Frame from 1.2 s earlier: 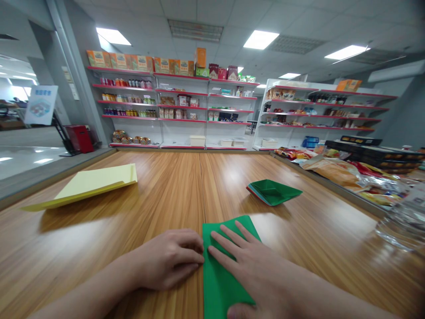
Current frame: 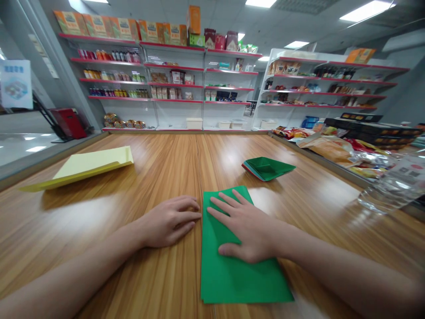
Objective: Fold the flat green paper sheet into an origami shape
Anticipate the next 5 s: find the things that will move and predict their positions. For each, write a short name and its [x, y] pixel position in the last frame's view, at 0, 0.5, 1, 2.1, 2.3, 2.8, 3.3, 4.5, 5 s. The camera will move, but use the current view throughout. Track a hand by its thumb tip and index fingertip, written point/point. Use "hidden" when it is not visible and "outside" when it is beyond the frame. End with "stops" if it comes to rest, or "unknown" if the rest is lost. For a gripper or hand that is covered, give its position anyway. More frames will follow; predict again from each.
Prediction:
left hand: [192, 224]/[206, 220] [194, 230]/[209, 226] [194, 238]/[208, 239] [192, 236]/[199, 239] [193, 234]/[201, 236] [192, 221]/[201, 219] [191, 220]/[198, 221] stops
right hand: [219, 256]/[207, 209] [219, 247]/[208, 205] [218, 253]/[205, 222] [218, 253]/[205, 221] [218, 252]/[205, 220] [222, 269]/[200, 230] [221, 271]/[201, 220] unknown

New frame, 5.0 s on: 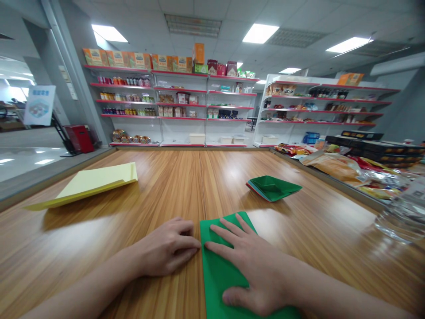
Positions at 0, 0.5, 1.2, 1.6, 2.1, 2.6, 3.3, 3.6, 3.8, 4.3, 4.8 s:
left hand: [195, 249]/[202, 251] [195, 250]/[202, 251] [194, 250]/[202, 251] [195, 249]/[201, 250] [195, 249]/[201, 251] [197, 247]/[210, 239] [199, 264]/[213, 261] [199, 263]/[212, 262] [200, 263]/[212, 263] [200, 264]/[211, 266] [199, 263]/[207, 265]

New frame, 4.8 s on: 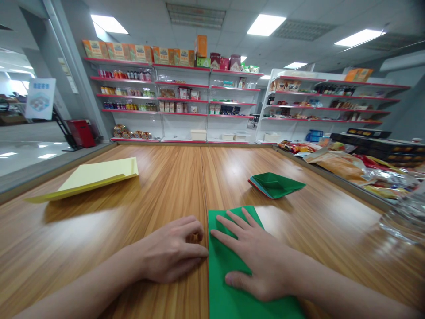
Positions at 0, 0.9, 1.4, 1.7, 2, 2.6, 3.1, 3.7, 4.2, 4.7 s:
green paper sheet: [243, 254] [243, 255] [243, 255] [243, 255] [243, 255] [243, 254] [244, 253] [236, 261] stops
left hand: [200, 258]/[208, 261] [200, 259]/[207, 261] [199, 260]/[208, 262] [200, 259]/[208, 261] [200, 260]/[207, 263] [201, 258]/[209, 261] [201, 260]/[214, 261] [193, 249]/[204, 253] [193, 257]/[207, 259] [196, 250]/[212, 246]

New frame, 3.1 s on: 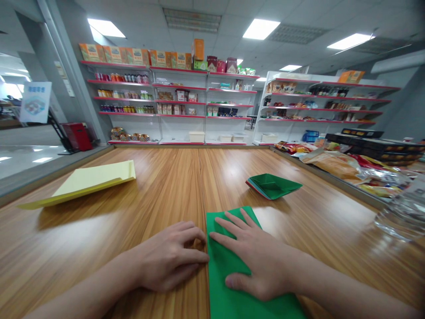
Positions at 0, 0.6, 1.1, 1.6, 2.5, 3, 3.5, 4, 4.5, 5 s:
green paper sheet: [242, 256] [234, 264] stops
left hand: [199, 264]/[212, 264] [191, 253]/[202, 257] [191, 261]/[205, 262] [194, 254]/[211, 250] [191, 242]/[198, 246] [191, 244]/[197, 247] stops
right hand: [229, 292]/[211, 236] [224, 314]/[202, 254] [227, 305]/[207, 256] [229, 307]/[205, 244] [227, 317]/[204, 242] stops

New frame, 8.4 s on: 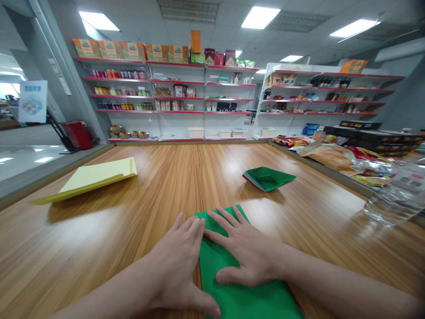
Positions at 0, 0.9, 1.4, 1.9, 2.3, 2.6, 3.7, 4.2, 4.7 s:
green paper sheet: [234, 256] [233, 256] [233, 257] [234, 257] [234, 258] [231, 250] [223, 263] [222, 265] [224, 269]
left hand: [220, 310]/[210, 227] [216, 308]/[209, 226] [217, 308]/[209, 232] [219, 311]/[210, 229] outside/[211, 232] [222, 315]/[207, 224] [247, 318]/[227, 239] outside/[227, 238] outside/[228, 238]
right hand: [218, 289]/[201, 227] [222, 285]/[202, 226] [221, 289]/[203, 227] outside/[214, 279] outside/[221, 246] [224, 237]/[223, 202] [231, 233]/[230, 206] [214, 191]/[221, 184] [222, 205]/[221, 193]

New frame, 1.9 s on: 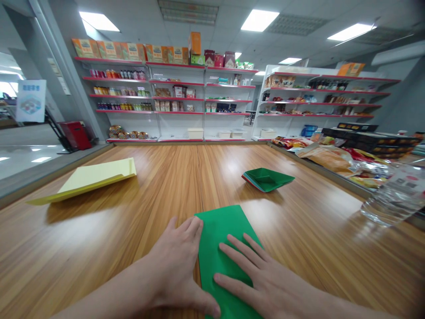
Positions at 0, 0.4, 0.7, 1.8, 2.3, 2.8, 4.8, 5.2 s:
green paper sheet: [233, 257] [233, 258] [230, 250] [222, 264] [221, 266] [223, 269] [185, 229] [200, 222]
left hand: [218, 311]/[209, 229] outside/[210, 232] [221, 315]/[206, 225] [246, 318]/[226, 239] outside/[226, 239] outside/[227, 239] [174, 191]/[196, 206] [188, 208]/[194, 208]
right hand: outside/[214, 279] outside/[220, 246] [223, 238]/[222, 203] [230, 233]/[229, 207] [213, 192]/[220, 185] [221, 205]/[221, 194] [219, 213]/[220, 197] [228, 198]/[225, 204]

